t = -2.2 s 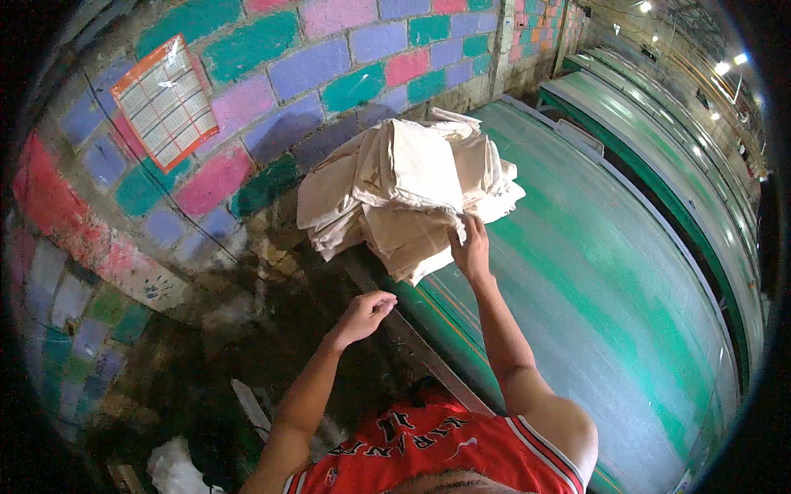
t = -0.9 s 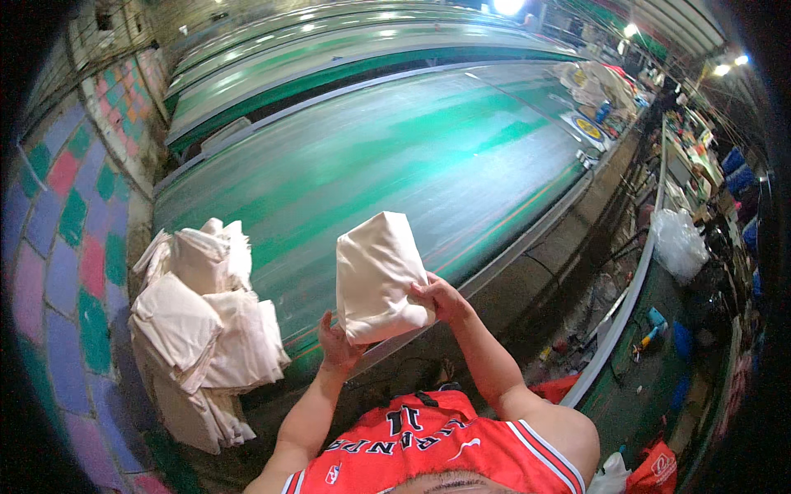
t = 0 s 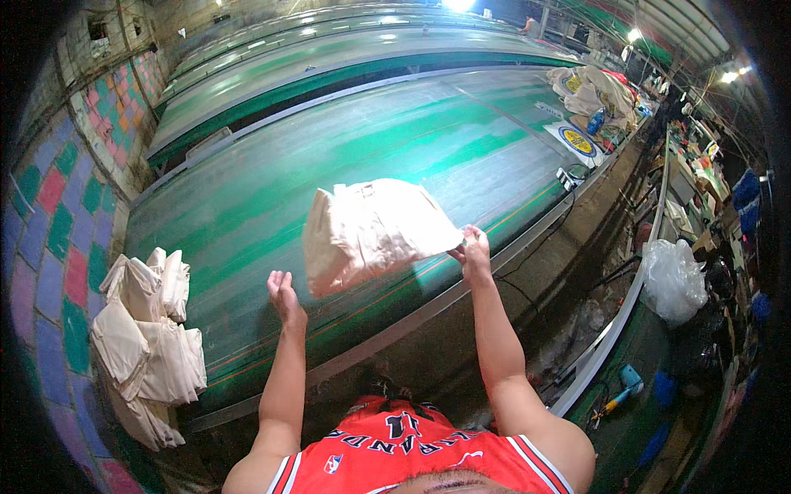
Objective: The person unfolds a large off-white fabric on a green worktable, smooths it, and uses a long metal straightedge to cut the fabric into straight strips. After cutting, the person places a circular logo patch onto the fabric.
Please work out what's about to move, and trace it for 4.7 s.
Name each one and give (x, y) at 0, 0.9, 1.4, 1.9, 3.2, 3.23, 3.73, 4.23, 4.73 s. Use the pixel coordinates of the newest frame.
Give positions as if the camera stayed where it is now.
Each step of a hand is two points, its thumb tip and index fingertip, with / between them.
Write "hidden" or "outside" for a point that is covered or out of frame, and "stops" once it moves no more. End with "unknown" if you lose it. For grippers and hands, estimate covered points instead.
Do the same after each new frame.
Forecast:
large off-white fabric: (374, 235) (363, 242) (369, 244) (368, 239) (398, 194) (399, 197) (388, 206) (415, 177) (430, 171)
left hand: (289, 273)/(282, 268) (342, 280)/(363, 278) (316, 252)/(311, 249) (349, 260)/(351, 259) (336, 185)/(324, 170) (342, 192)/(330, 177) (329, 252)/(321, 256) (353, 189)/(356, 180) (351, 148)/(353, 147)
right hand: (465, 229)/(466, 227) (449, 204)/(450, 200) (414, 217)/(413, 206) (403, 220)/(402, 220) (438, 147)/(439, 127) (437, 153)/(438, 134) (452, 190)/(451, 186) (465, 140)/(463, 134) (459, 121)/(452, 108)

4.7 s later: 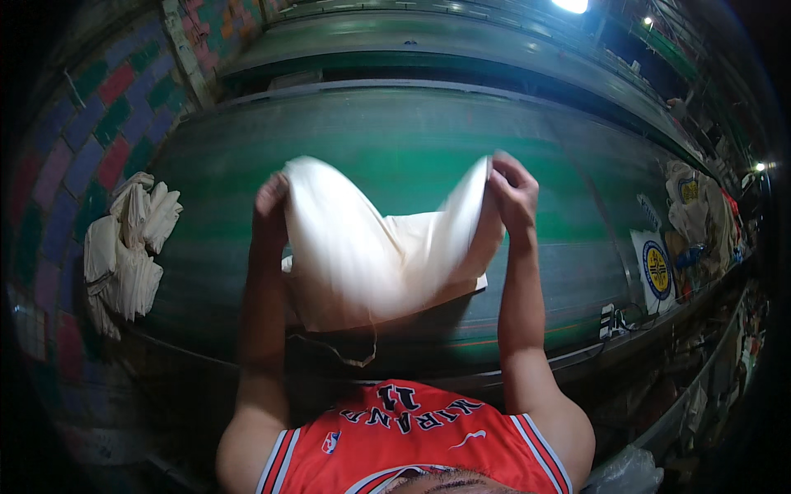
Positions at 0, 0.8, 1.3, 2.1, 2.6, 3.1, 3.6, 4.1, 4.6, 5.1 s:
large off-white fabric: (386, 257) (369, 220) (398, 255) (382, 262) (401, 266) (382, 268) (386, 294) (399, 299) (410, 296) (400, 272)
left hand: (284, 189)/(292, 186) (297, 277)/(289, 264) (330, 292)/(322, 288) (298, 327)/(299, 328) (355, 250)/(335, 235) (261, 256)/(263, 257) (300, 284)/(303, 267) (357, 289)/(364, 293) (363, 265)/(370, 264) (201, 249)/(206, 247)
right hand: (488, 195)/(490, 170) (466, 262)/(471, 251) (493, 267)/(495, 260) (505, 245)/(503, 248) (435, 253)/(443, 233) (469, 194)/(471, 202) (456, 227)/(455, 215) (441, 226)/(434, 199) (365, 270)/(384, 273) (542, 224)/(537, 223)

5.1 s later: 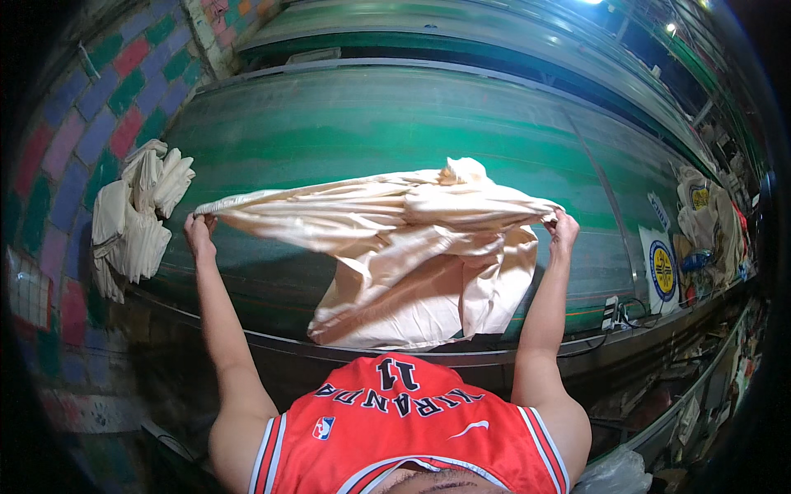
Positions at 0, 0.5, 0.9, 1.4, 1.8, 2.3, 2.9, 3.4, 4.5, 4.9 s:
large off-white fabric: (408, 241) (411, 262) (408, 259) (404, 261) (404, 262) (410, 226) (413, 229) (411, 231) (408, 235) (409, 240)
left hand: (212, 210)/(216, 208) (361, 249)/(346, 212) (313, 219)/(320, 213) (309, 230)/(304, 202) (288, 230)/(299, 221) (319, 241)/(319, 202) (272, 226)/(283, 212) (340, 221)/(337, 205) (274, 241)/(271, 233) (342, 189)/(337, 175)
right hand: (551, 208)/(546, 207) (472, 242)/(487, 222) (500, 241)/(499, 229) (514, 243)/(514, 216) (533, 236)/(527, 224) (506, 244)/(509, 207) (546, 248)/(548, 232) (487, 244)/(489, 230) (545, 212)/(545, 213) (492, 210)/(503, 187)

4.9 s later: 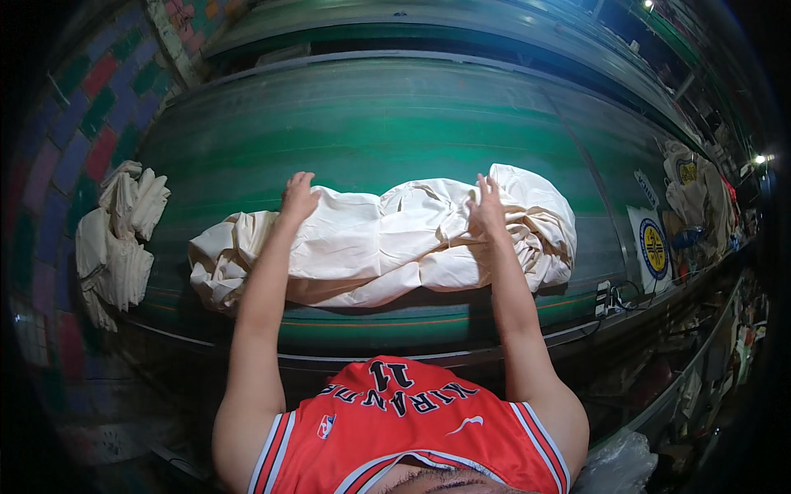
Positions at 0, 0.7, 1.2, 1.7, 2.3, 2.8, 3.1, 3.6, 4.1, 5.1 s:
large off-white fabric: (389, 242) (394, 251) (391, 275) (390, 257) (381, 234) (384, 241) (385, 244) (386, 238) (382, 258) (380, 179)
left hand: (315, 195)/(310, 181) (291, 281)/(291, 274) (324, 243)/(327, 231) (298, 218)/(301, 207) (313, 225)/(308, 214) (333, 253)/(318, 252) (329, 224)/(329, 212) (309, 223)/(314, 222) (324, 210)/(334, 207) (348, 265)/(346, 254)
right hand: (474, 203)/(483, 179) (507, 256)/(505, 258) (467, 234)/(462, 216) (491, 216)/(490, 211) (474, 214)/(472, 210) (468, 214)/(467, 200) (463, 209)/(472, 191) (520, 195)/(520, 187) (492, 223)/(489, 212) (494, 206)/(488, 201)

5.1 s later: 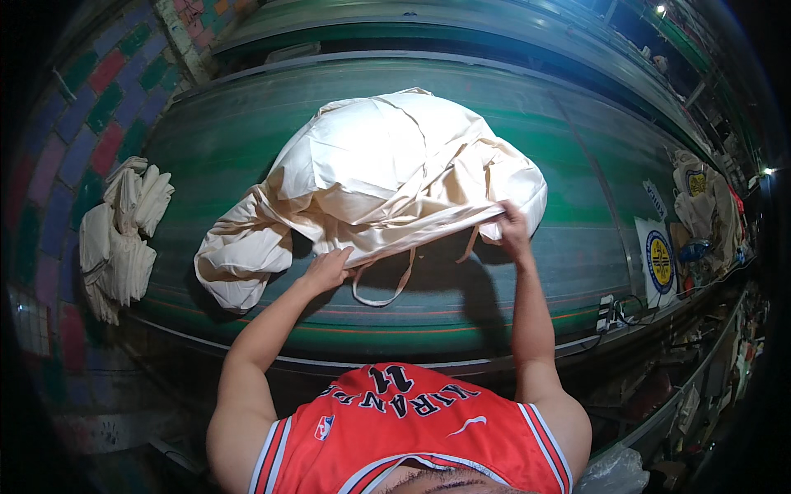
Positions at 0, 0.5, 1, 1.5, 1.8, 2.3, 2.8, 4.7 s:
large off-white fabric: (383, 185) (392, 229) (388, 231) (380, 243) (377, 241) (364, 239) (331, 224) (347, 242)
left hand: (348, 271)/(347, 259) (374, 334)/(374, 329) (290, 275)/(295, 249) (309, 318)/(318, 315) (287, 258)/(295, 252) (291, 228)/(287, 220) (233, 173)/(225, 164) (340, 336)/(343, 326)
right hand: (499, 217)/(493, 211) (471, 279)/(467, 264) (444, 299)/(441, 292) (377, 291)/(382, 284) (315, 278)/(309, 272) (311, 324)/(302, 320) (316, 305)/(321, 300) (492, 279)/(507, 264)

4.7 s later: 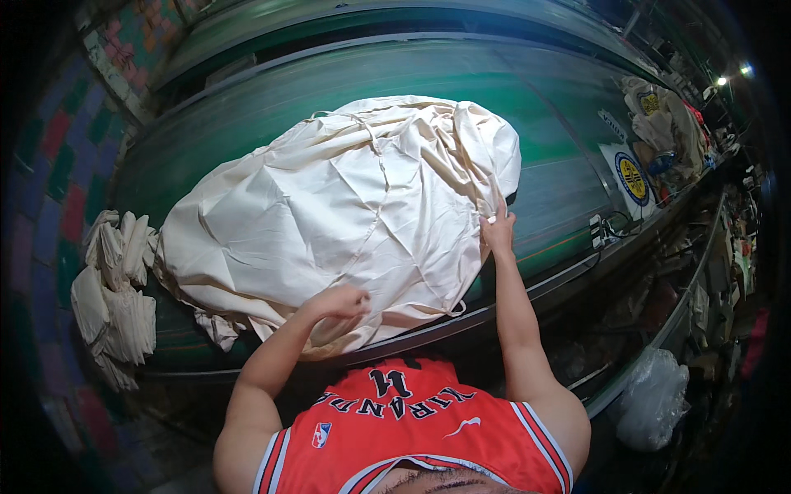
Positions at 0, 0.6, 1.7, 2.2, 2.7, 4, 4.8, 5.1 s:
large off-white fabric: (346, 222) (359, 219) (353, 215) (395, 201) (416, 194) (438, 182) (452, 192) (464, 187)
left hand: (366, 313)/(365, 303) (417, 300)/(416, 287) (435, 237)/(432, 233) (510, 203)/(503, 180) (509, 163)/(508, 164) (512, 213)/(509, 211) (511, 245)/(508, 239) (537, 228)/(533, 225)
right hand: (487, 221)/(497, 205) (527, 236)/(534, 224) (479, 214)/(491, 198) (524, 203)/(518, 205) (550, 231)/(534, 229) (541, 223)/(536, 219) (568, 211)/(565, 208) (586, 194)/(585, 195)

